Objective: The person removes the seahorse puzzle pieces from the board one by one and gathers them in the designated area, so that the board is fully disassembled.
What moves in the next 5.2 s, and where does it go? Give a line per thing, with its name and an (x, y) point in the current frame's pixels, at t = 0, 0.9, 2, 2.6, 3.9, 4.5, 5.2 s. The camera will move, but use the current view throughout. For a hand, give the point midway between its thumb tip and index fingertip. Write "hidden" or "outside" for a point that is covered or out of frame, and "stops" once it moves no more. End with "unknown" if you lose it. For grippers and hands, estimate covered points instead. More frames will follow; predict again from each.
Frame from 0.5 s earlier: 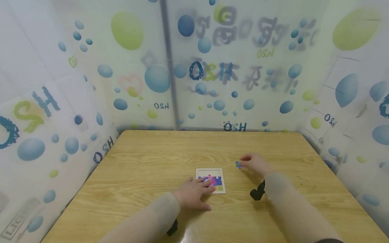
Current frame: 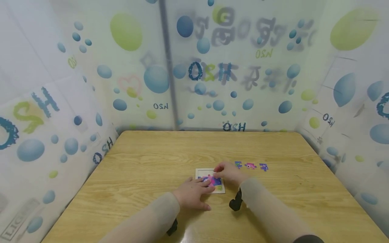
right hand: (210, 174) (210, 178) (208, 176) (197, 180) stops

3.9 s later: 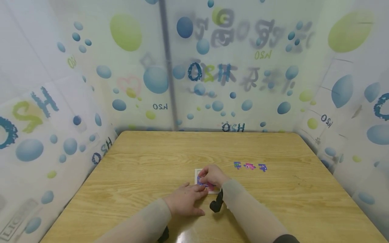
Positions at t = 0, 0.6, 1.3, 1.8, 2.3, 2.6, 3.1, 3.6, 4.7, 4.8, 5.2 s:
blue and white edge puzzle piece: (201, 181) (200, 180) (200, 180) (200, 180) (201, 180) (201, 180) (201, 180) (200, 179) (202, 175) (203, 174) (211, 173)
right hand: (196, 180) (196, 180) (196, 180) (196, 180) (197, 178) (197, 179) (197, 179) (198, 177) (200, 173) (201, 172) (209, 172)

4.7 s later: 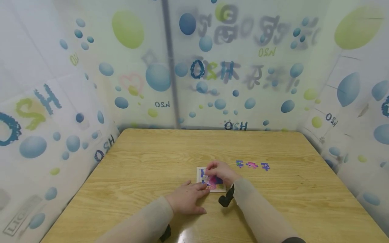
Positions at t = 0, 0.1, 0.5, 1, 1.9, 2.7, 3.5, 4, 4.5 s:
blue and white edge puzzle piece: (204, 173) (205, 173) (213, 172) (232, 172) (245, 176) stops
right hand: (202, 171) (203, 171) (211, 170) (230, 170) (242, 175) (232, 171) (206, 176) stops

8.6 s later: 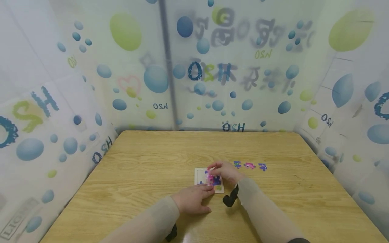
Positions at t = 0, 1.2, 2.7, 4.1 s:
pink puzzle piece with seahorse belly: (210, 175) (244, 172) (256, 177) (256, 178)
right hand: (206, 171) (241, 170) (253, 175) (211, 177)

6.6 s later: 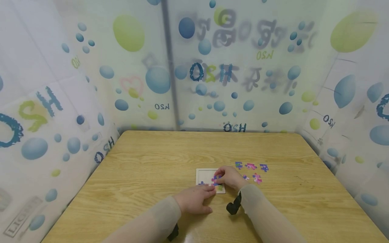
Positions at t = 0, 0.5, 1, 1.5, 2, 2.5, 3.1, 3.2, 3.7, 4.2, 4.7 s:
dark blue puzzle piece with pink edge: (216, 180) (216, 180) (216, 180) (216, 180) (216, 180) (216, 180) (216, 180) (216, 180) (216, 180) (225, 173) (259, 174)
right hand: (211, 179) (212, 179) (213, 179) (213, 178) (214, 178) (215, 179) (215, 179) (215, 179) (215, 178) (223, 171) (255, 173)

